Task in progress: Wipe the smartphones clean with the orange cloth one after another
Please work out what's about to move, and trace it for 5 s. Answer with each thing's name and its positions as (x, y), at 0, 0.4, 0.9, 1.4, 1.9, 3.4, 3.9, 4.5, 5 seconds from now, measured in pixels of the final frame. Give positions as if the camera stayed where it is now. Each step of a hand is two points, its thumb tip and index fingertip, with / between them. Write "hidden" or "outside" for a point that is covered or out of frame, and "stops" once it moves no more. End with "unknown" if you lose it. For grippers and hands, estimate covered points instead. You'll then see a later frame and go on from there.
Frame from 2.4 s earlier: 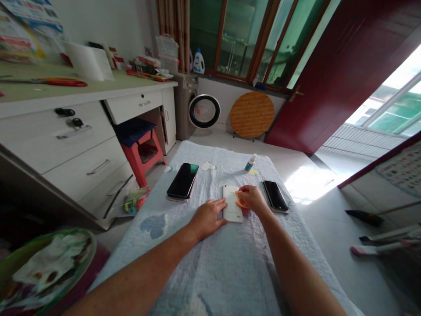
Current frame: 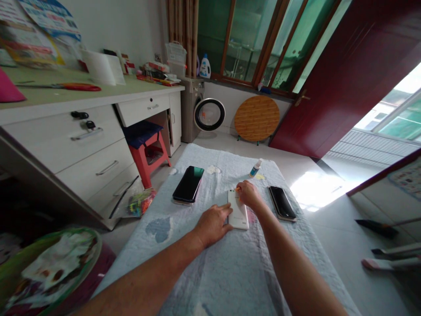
orange cloth: (238, 191) (228, 188) (242, 192) (227, 189) (242, 191) hidden hidden hidden hidden
left hand: (233, 228)/(234, 212) (235, 227)/(236, 211) (233, 227)/(234, 214) (234, 228)/(236, 211) (232, 228)/(234, 214) (233, 228)/(233, 224) (233, 228)/(235, 221) (233, 226)/(235, 220) (233, 227)/(235, 218)
right hand: (240, 189)/(237, 191) (230, 188)/(227, 191) (243, 190)/(240, 191) (230, 188)/(227, 190) (243, 190)/(240, 193) (232, 190)/(227, 190) (228, 192)/(227, 197) (229, 198)/(226, 199) (229, 199)/(227, 202)

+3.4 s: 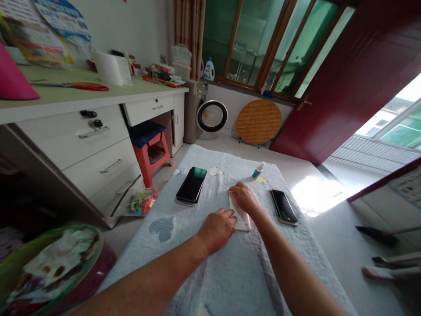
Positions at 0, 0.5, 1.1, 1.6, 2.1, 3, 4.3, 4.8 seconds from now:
orange cloth: hidden hidden hidden hidden hidden (242, 195) (246, 218) (240, 201)
right hand: (234, 192)/(229, 192) (230, 194)/(228, 199) (231, 200)/(227, 201) (231, 201)/(228, 204) (231, 202)/(227, 205) (244, 192)/(241, 194) (247, 205)/(244, 208) (240, 194)/(237, 198)

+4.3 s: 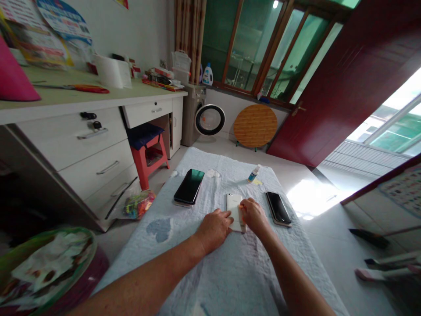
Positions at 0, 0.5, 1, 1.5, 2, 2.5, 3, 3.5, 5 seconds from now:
orange cloth: (242, 219) (236, 203) (235, 218) (240, 202) (241, 231) (239, 204) (228, 196) (233, 195) (248, 233)
right hand: (243, 207)/(240, 210) (236, 196)/(234, 200) (235, 215)/(232, 219) (239, 199)/(236, 202) (239, 221)/(236, 227) (238, 197)/(236, 202) (228, 195)/(225, 199) (236, 192)/(233, 196) (249, 221)/(247, 227)

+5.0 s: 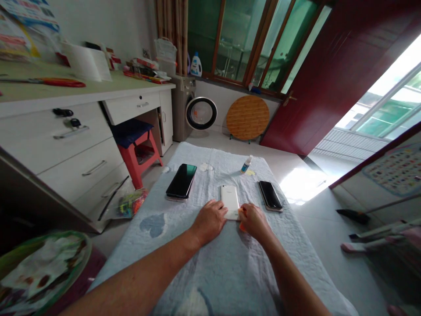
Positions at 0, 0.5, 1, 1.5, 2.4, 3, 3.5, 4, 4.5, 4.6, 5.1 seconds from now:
orange cloth: (241, 221) (240, 217) (228, 189) (226, 188) (230, 198) (219, 188) (219, 188) hidden hidden hidden hidden
left hand: (226, 219)/(228, 215) (226, 219)/(228, 214) (226, 220)/(227, 215) (226, 220)/(225, 216) (226, 219)/(227, 215) (227, 219)/(225, 215) (227, 220)/(225, 214) (228, 214)/(222, 203) (219, 219)/(227, 196) (217, 215)/(227, 198) (220, 213)/(228, 209)
right hand: (242, 210)/(241, 215) (238, 208)/(236, 213) (228, 187)/(225, 191) (226, 186)/(223, 188) (227, 196)/(224, 199) (221, 188)/(218, 191) (221, 189)/(219, 193) (220, 202)/(219, 206) unknown

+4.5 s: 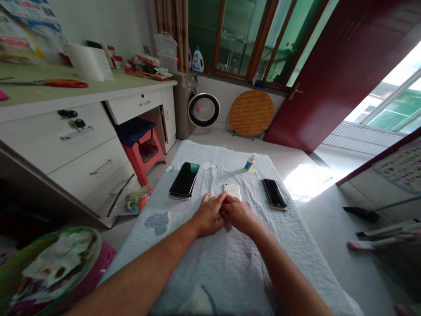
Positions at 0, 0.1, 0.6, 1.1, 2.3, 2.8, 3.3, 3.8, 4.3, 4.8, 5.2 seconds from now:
orange cloth: hidden hidden hidden (242, 224) (240, 216) (228, 216) (234, 193) (230, 201) (243, 207) (238, 192) (244, 221)
left hand: (222, 217)/(230, 194) (220, 213)/(230, 197) (223, 211)/(231, 207) (223, 214)/(231, 207) (228, 219)/(230, 207) (229, 215)/(231, 201) (227, 218)/(230, 201) (231, 218)/(229, 208) stops

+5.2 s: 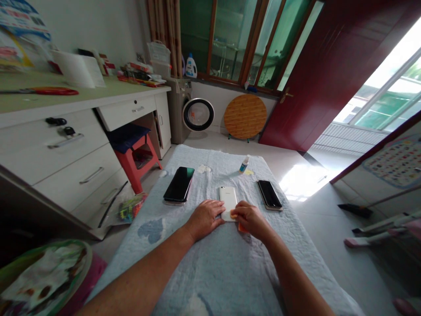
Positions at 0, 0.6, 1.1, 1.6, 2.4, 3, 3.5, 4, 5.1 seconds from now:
white smartphone: (229, 204) (229, 204) (229, 204) (229, 204) (228, 203) (228, 197) (224, 201) (225, 203) (270, 192)
orange cloth: (239, 223) (249, 210) (252, 203) (251, 203) (257, 208) stops
left hand: (224, 222)/(227, 211) (224, 222)/(227, 211) (223, 222)/(226, 211) (223, 222)/(225, 209) (225, 224)/(224, 214) (227, 228)/(234, 210) (216, 209)/(218, 205) stops
right hand: (235, 215)/(230, 218) (249, 204)/(244, 204) (251, 203)/(249, 196) (249, 200)/(250, 200) (232, 209)/(232, 202) (235, 207)/(232, 195) (221, 215)/(215, 212) (220, 215)/(227, 198) (266, 195)/(273, 189)

